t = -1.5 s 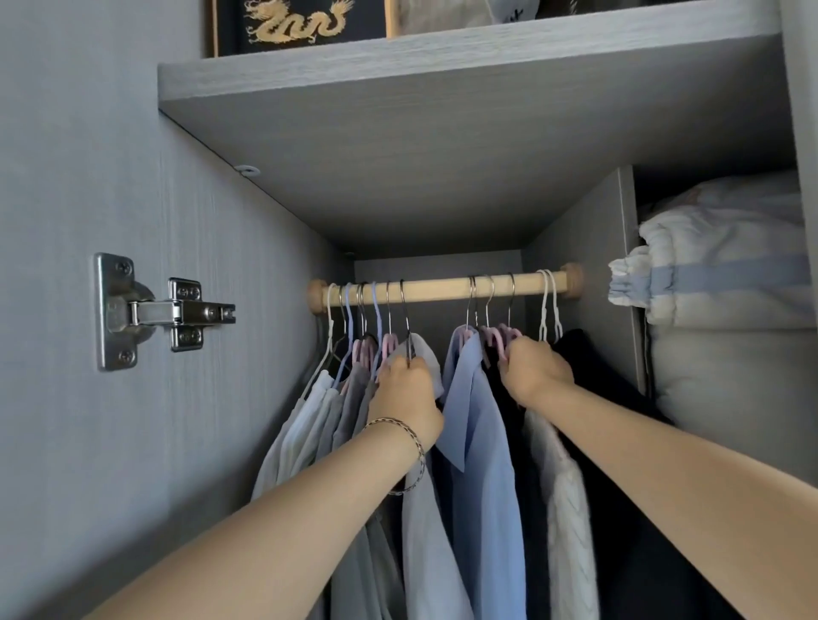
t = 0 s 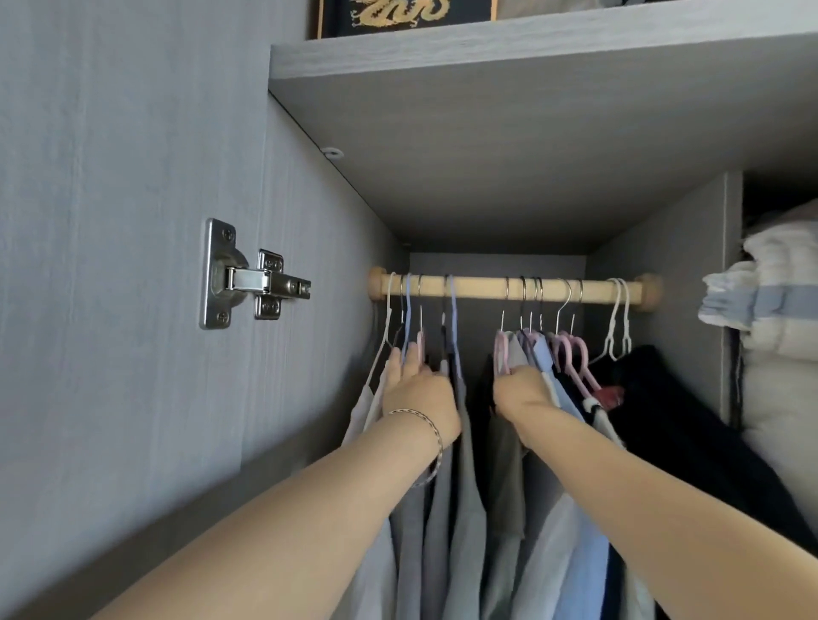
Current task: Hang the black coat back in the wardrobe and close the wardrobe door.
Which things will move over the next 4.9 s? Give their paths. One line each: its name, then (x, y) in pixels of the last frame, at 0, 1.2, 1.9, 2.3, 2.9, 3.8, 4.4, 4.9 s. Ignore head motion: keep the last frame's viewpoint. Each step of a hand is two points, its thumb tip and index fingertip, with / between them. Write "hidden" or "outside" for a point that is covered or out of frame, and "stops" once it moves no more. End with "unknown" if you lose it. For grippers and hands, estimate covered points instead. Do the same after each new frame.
wardrobe door: (121, 307) (121, 307) (121, 307) (121, 307) (121, 307) (121, 307) (121, 307) outside
pale lavender shirt on white hanger: (358, 422) (340, 521) (381, 511) (352, 532) (357, 537) outside stops
cream T-shirt on black hanger: (373, 415) (373, 415) (373, 415) (396, 521) (392, 538) outside stops
white T-shirt on blue hanger: (374, 562) (371, 523) (443, 519) (427, 555) stops
bunch of grey shirts: (454, 524) (486, 552) stops
light grey collared shirt: (547, 537) (538, 443) stops
left hand: (440, 407)/(439, 360) (391, 376)/(387, 372) (420, 378)/(418, 397) (387, 375)/(407, 389) (409, 389)/(409, 388) unknown
right hand: (499, 382)/(499, 382) (402, 403)/(396, 395) (445, 373)/(441, 383) (404, 370)/(426, 385) (435, 380)/(436, 387) unknown

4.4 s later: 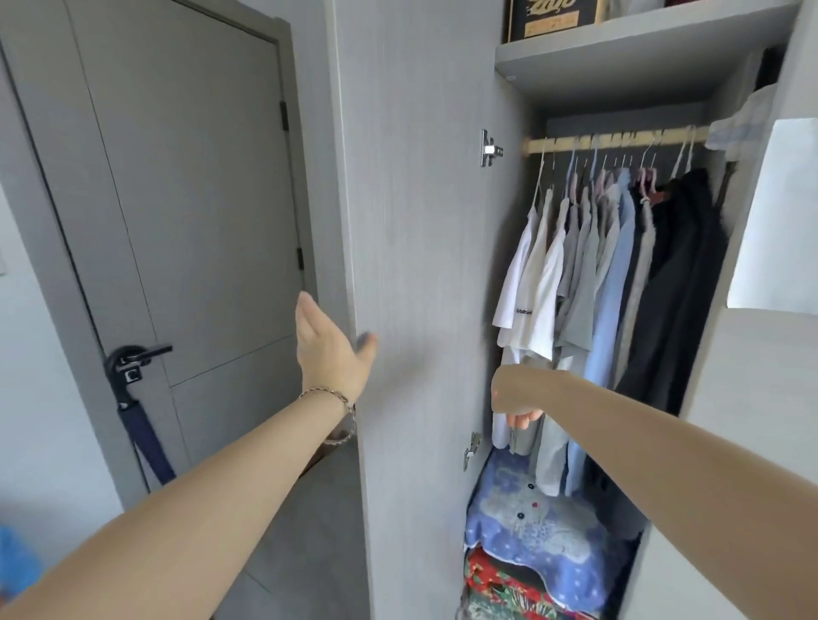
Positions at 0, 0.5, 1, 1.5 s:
wardrobe door: (415, 307) (419, 288) (543, 279) (580, 238)
left hand: (371, 331)/(314, 293) (400, 331)/(388, 349) (602, 385)/(564, 366) (690, 340)/(664, 348)
right hand: (516, 401)/(516, 422) (532, 399)/(531, 409) (705, 411)/(702, 417) outside

